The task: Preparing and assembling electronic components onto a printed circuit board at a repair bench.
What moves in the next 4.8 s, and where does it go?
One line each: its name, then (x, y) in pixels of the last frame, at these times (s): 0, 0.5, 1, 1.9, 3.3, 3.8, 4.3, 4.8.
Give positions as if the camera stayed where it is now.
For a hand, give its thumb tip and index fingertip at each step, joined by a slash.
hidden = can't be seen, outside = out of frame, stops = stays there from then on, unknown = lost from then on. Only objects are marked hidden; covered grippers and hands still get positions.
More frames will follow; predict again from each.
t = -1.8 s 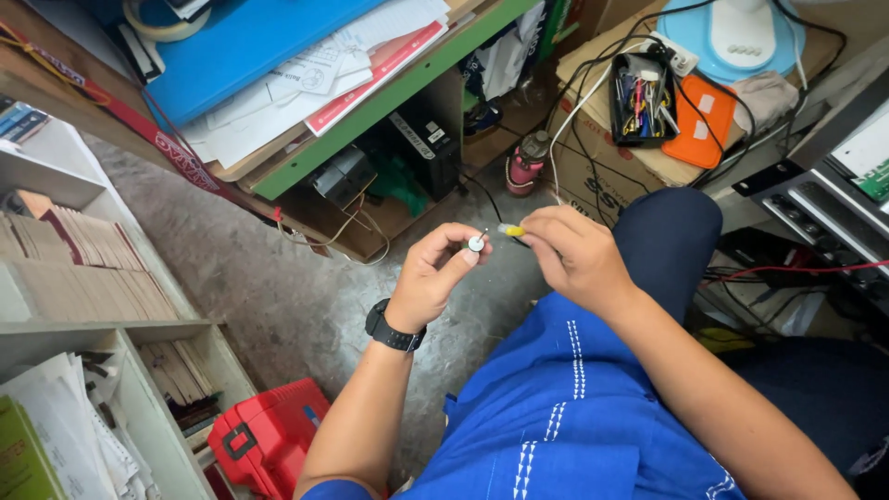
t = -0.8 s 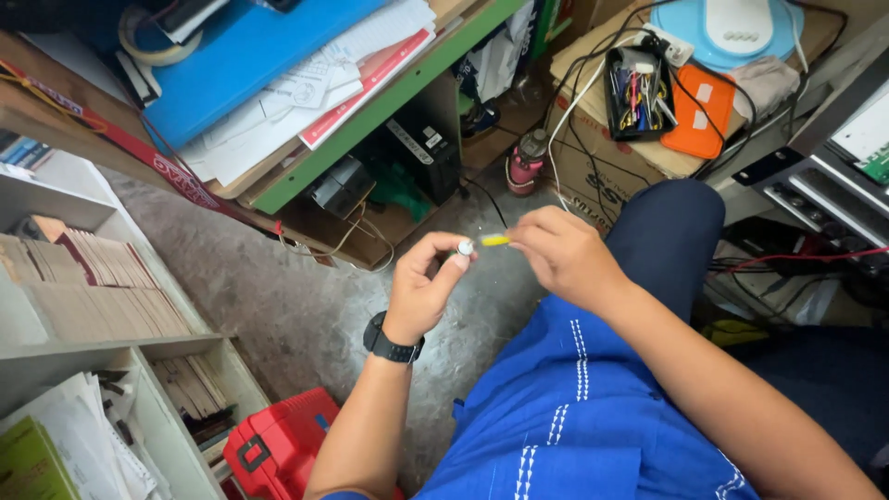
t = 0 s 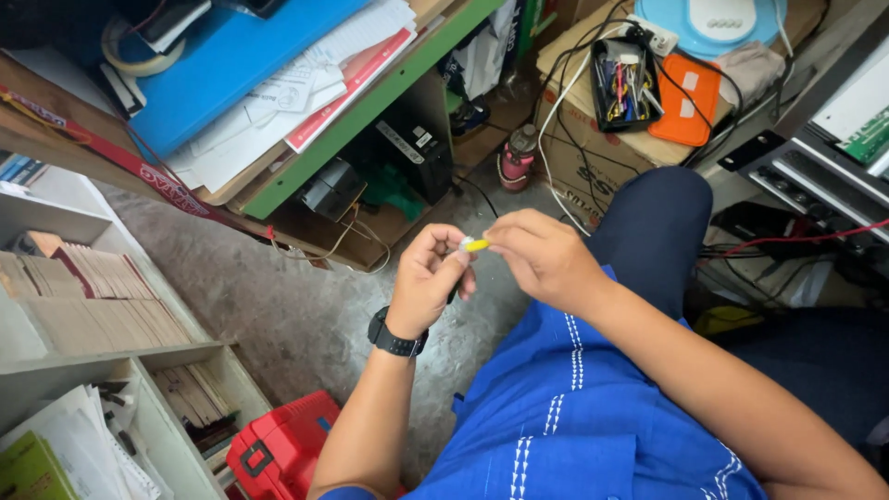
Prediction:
green desoldering pump plunger assembly: (457, 267) (450, 254) (447, 254) (452, 255) (472, 276) (495, 272) (494, 272) (467, 248)
small yellow brush: (478, 246) (502, 224) (502, 230) (492, 235) (529, 218) (518, 202) (525, 199) (536, 196)
left hand: (465, 254)/(465, 241) (467, 254)/(456, 242) (465, 258)/(449, 247) (469, 254)/(453, 236) (492, 263)/(483, 232) (497, 259)/(513, 238) (506, 270)/(509, 233) (487, 248)/(472, 226)
right hand: (491, 239)/(484, 244) (516, 223)/(506, 225) (516, 228)/(504, 229) (514, 234)/(499, 244) (516, 224)/(513, 212) (501, 219)/(499, 217) (501, 219)/(500, 210) (555, 199)/(534, 184)

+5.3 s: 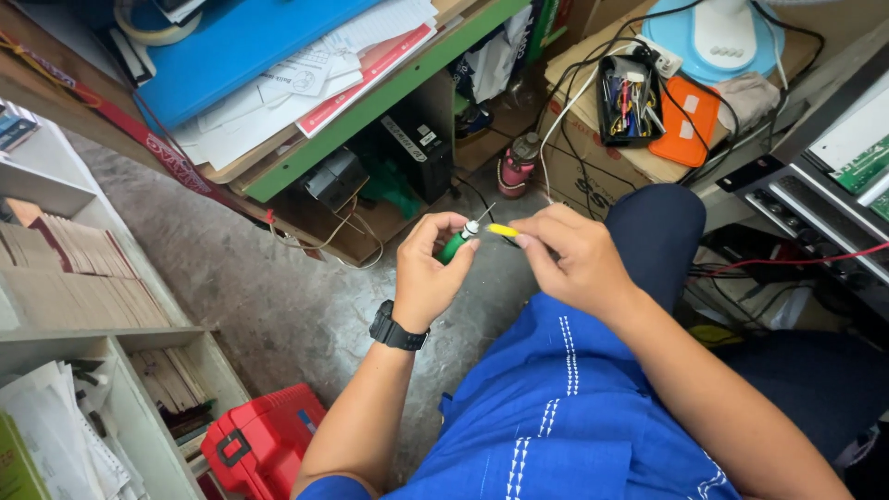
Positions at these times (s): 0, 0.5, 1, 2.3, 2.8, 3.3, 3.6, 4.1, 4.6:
green desoldering pump plunger assembly: (457, 243) (462, 246) (471, 242) (472, 273) (470, 273) (478, 276) (478, 265) (474, 255) (474, 252)
small yellow brush: (506, 231) (495, 228) (515, 227) (512, 214) (499, 242) (528, 210) (526, 229) (528, 249) (526, 242)
left hand: (474, 241)/(464, 224) (482, 243)/(471, 224) (484, 246)/(483, 228) (472, 253)/(494, 245) (471, 253)/(495, 248) (483, 257)/(499, 252) (485, 257)/(503, 250) (488, 252)/(503, 242) (487, 246)/(499, 231)
right hand: (522, 231)/(507, 232) (514, 228)/(496, 227) (533, 225)/(517, 224) (531, 217)/(517, 215) (518, 239)/(502, 239) (546, 215)/(531, 217) (543, 227)/(529, 230) (533, 243)/(522, 243) (531, 240)/(522, 235)

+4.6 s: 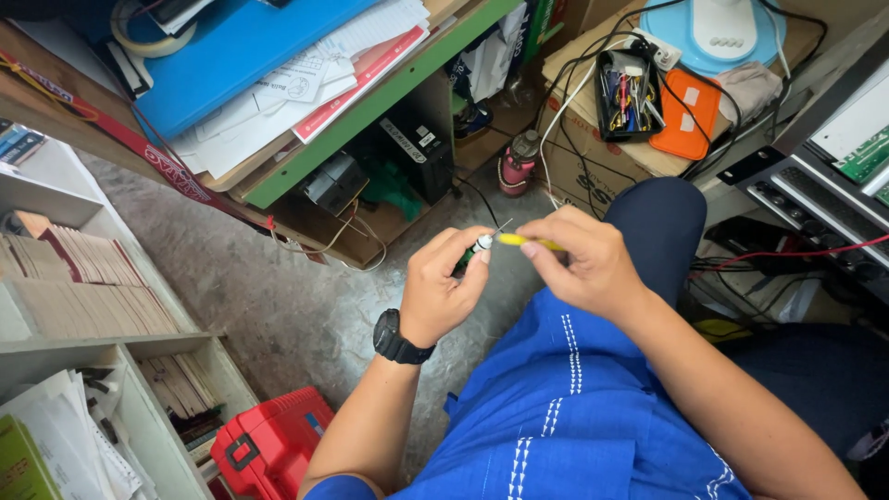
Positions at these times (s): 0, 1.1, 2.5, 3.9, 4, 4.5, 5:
green desoldering pump plunger assembly: (471, 253) (595, 182) (572, 130) (466, 250) (468, 250) (471, 247) (482, 244)
small yellow brush: (522, 242) (628, 144) (588, 87) (484, 179) (487, 180) (488, 182) (495, 183)
left hand: (483, 247)/(495, 231) (633, 189)/(634, 178) (588, 132)/(595, 124) (480, 248)/(497, 226) (482, 247)/(498, 227) (482, 247)/(499, 229) (494, 246)/(511, 232)
right hand: (528, 240)/(518, 235) (623, 157)/(626, 149) (658, 72)/(661, 69) (513, 244)/(499, 238) (512, 241)/(498, 236) (509, 242)/(497, 239) (521, 233)/(507, 232)

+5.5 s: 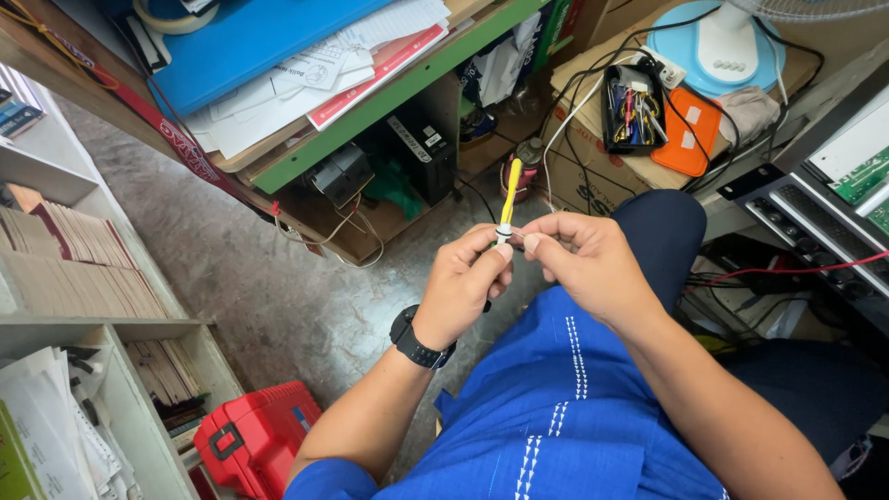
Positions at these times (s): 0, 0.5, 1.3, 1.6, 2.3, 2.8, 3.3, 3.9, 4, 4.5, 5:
green desoldering pump plunger assembly: (497, 253) (503, 252) (499, 240) (498, 243) (495, 243) (495, 238) (496, 235) (484, 227) (484, 227) (497, 235) (500, 236)
small yellow brush: (511, 193) (512, 190) (496, 192) (499, 211) (487, 219) (485, 203) (492, 199) (478, 178) (478, 178) (503, 182) (511, 185)
metal tweezers: (542, 244) (540, 239) (540, 243) (527, 244) (524, 238) (517, 242) (514, 240) (548, 240) (558, 234) (573, 217) (569, 217)
left hand: (506, 246)/(525, 244) (510, 248)/(527, 234) (518, 242)/(512, 212) (520, 244)/(515, 218) (520, 242)/(515, 219) (518, 241)/(508, 212) (517, 238)/(508, 211) (508, 231)/(498, 203) (511, 232)/(500, 204) (521, 243)/(512, 213) (522, 244)/(517, 215)
right hand: (532, 241)/(519, 237) (536, 229)/(528, 228) (532, 244)/(525, 232) (532, 242)/(518, 236) (537, 236)/(524, 236) (527, 242)/(516, 242) (524, 243)/(513, 241) (557, 260)/(528, 211) (544, 256)/(532, 209) (536, 228)/(540, 208) (531, 225)/(536, 212)

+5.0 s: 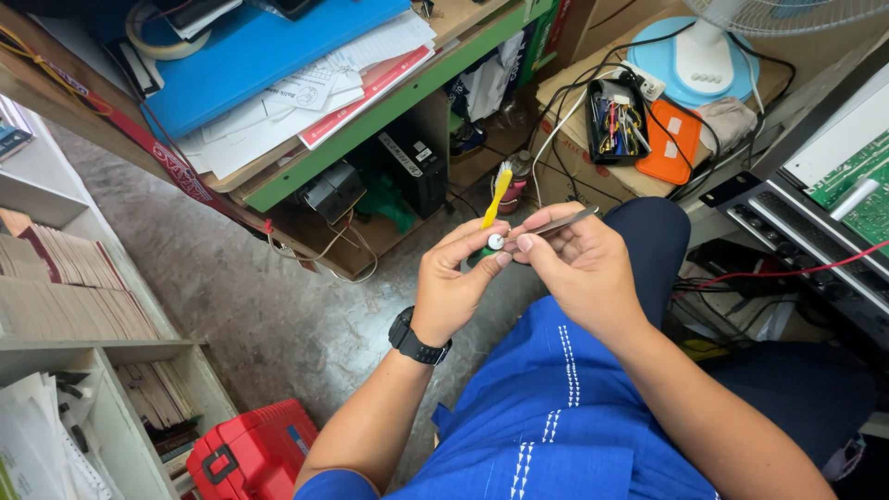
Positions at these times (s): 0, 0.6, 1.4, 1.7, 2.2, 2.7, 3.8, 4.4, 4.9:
green desoldering pump plunger assembly: (489, 247) (492, 252) (493, 251) (496, 258) (501, 261) (496, 260) (485, 258) (488, 252) (482, 246)
small yellow brush: (497, 197) (509, 202) (512, 201) (492, 199) (480, 195) (470, 206) (467, 200) (439, 198) (419, 205)
metal tweezers: (554, 226) (553, 221) (555, 225) (587, 213) (560, 254) (556, 262) (584, 239) (597, 227) (589, 229)
left hand: (511, 254)/(504, 226) (518, 260)/(514, 233) (516, 259)/(511, 231) (518, 276)/(509, 233) (526, 274)/(513, 231) (517, 274)/(506, 244) (506, 267)/(491, 242) (491, 269)/(472, 233) (485, 268)/(454, 230)
right hand: (518, 235)/(522, 223) (523, 233)/(524, 224) (521, 240)/(523, 227) (570, 215)/(564, 216) (516, 249)/(512, 244) (514, 251)/(509, 252) (547, 228)/(540, 228) (548, 225)/(546, 219) (545, 233)/(541, 225)

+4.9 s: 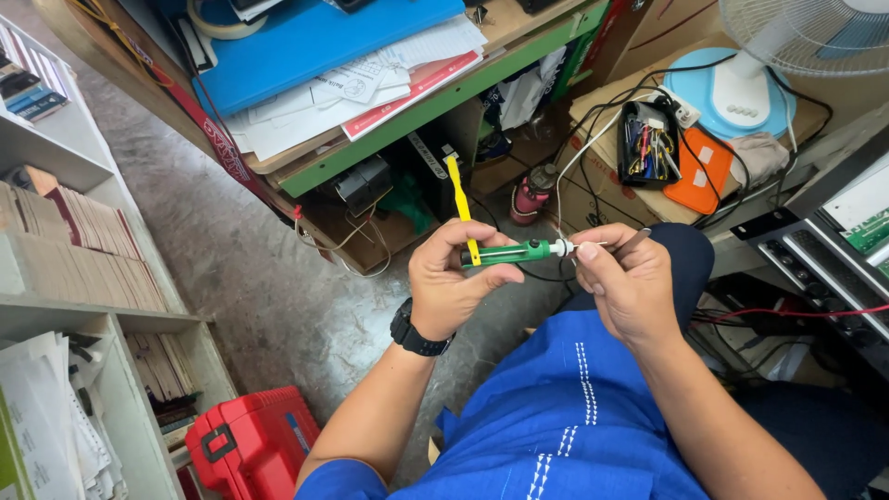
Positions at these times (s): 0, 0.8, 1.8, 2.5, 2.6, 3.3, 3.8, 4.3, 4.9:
green desoldering pump plunger assembly: (517, 253) (522, 266) (509, 246) (532, 283) (534, 283) (542, 281) (543, 274) (541, 271) (520, 266)
small yellow brush: (461, 206) (464, 219) (452, 205) (527, 239) (531, 237) (535, 230) (535, 228) (531, 224) (513, 217)
metal tweezers: (625, 247) (589, 244) (604, 253) (593, 258) (588, 259) (599, 258) hidden hidden hidden
left hand: (521, 275)/(492, 233) (541, 289)/(510, 238) (513, 257)/(486, 214) (534, 282)/(540, 261) (538, 278)/(544, 257) (545, 290)/(542, 267) (545, 286)/(544, 264) (539, 284)/(538, 261) (525, 274)/(522, 252)
right hand: (580, 247)/(575, 238) (559, 248)/(552, 249) (562, 246)/(559, 247) (554, 258)/(554, 255) (542, 268)/(546, 258) (556, 264)/(560, 248) (571, 240)/(575, 227) (577, 228)/(578, 215) (557, 254)/(560, 223)

